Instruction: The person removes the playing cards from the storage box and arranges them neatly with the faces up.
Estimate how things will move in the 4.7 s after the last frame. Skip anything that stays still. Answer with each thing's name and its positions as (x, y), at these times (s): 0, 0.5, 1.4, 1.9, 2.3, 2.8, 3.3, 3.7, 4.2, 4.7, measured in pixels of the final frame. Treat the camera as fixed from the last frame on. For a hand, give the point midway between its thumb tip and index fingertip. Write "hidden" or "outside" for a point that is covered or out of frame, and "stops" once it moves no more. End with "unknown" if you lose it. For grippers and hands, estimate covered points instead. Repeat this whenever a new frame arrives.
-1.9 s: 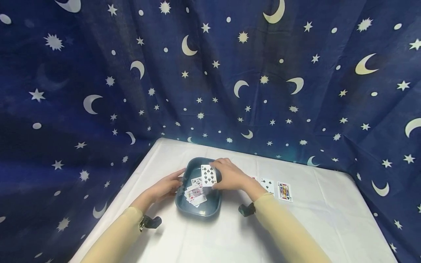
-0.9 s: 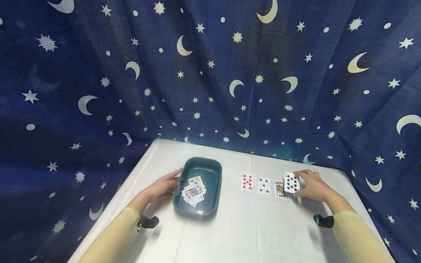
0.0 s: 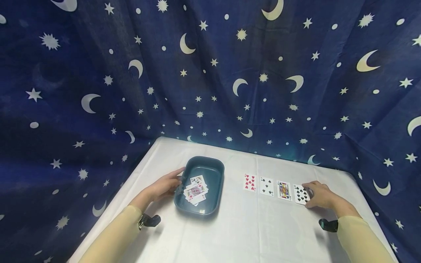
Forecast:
right hand: (307, 197) (307, 197) (307, 197) (308, 196) (305, 192) (268, 173) (213, 184) (197, 196) (198, 199) (197, 201)

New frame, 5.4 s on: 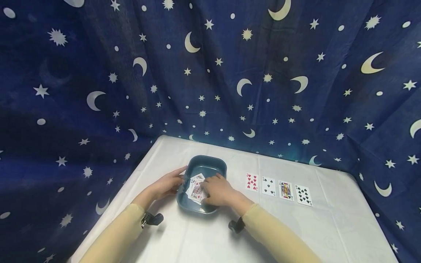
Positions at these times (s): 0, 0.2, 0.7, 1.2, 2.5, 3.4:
jack of diamonds card: (199, 191) (198, 190) (198, 190) (198, 190) (205, 178) (297, 181)
right hand: (202, 196) (202, 193) (202, 193) (203, 193) (210, 179) (302, 183)

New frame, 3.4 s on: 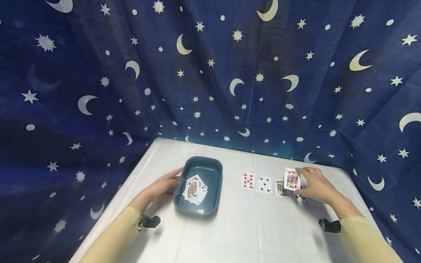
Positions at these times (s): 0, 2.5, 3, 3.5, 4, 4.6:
jack of diamonds card: (292, 179) (317, 194) stops
right hand: (297, 181) (323, 198) (319, 186) (278, 172) (230, 172) (198, 182)

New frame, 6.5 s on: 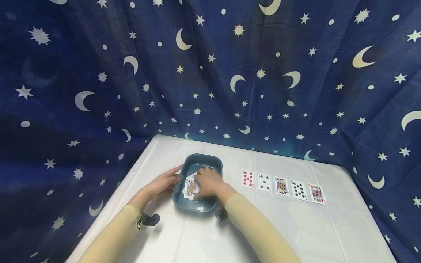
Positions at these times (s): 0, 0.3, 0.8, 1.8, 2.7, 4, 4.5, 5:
queen of clubs card: (191, 187) (192, 186) (202, 172) (247, 196) (248, 204) stops
right hand: (194, 190) (195, 189) (206, 174) (252, 198) (252, 206) (252, 204) stops

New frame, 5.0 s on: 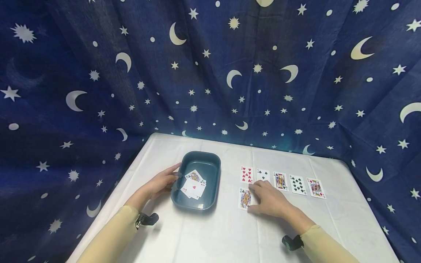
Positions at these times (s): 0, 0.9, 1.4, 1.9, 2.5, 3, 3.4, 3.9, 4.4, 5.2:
ace of hearts card: (194, 188) (194, 188) (191, 188) (195, 186) (195, 186) (195, 186) (196, 186) (199, 173) (226, 169) (263, 193)
right hand: (250, 198) (204, 182) (198, 193) (200, 185) (200, 185) (200, 185) (200, 185) (205, 174) (232, 170) (269, 196)

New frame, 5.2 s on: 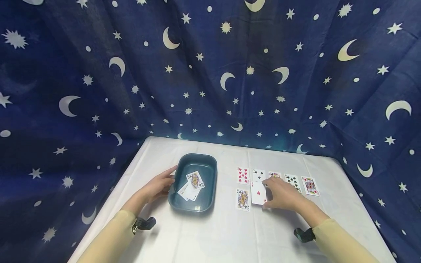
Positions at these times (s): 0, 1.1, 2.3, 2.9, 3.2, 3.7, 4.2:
ace of hearts card: (259, 193) (262, 202) stops
right hand: (265, 195) (268, 205) (268, 205) (248, 180) (221, 173) (199, 176) (198, 182)

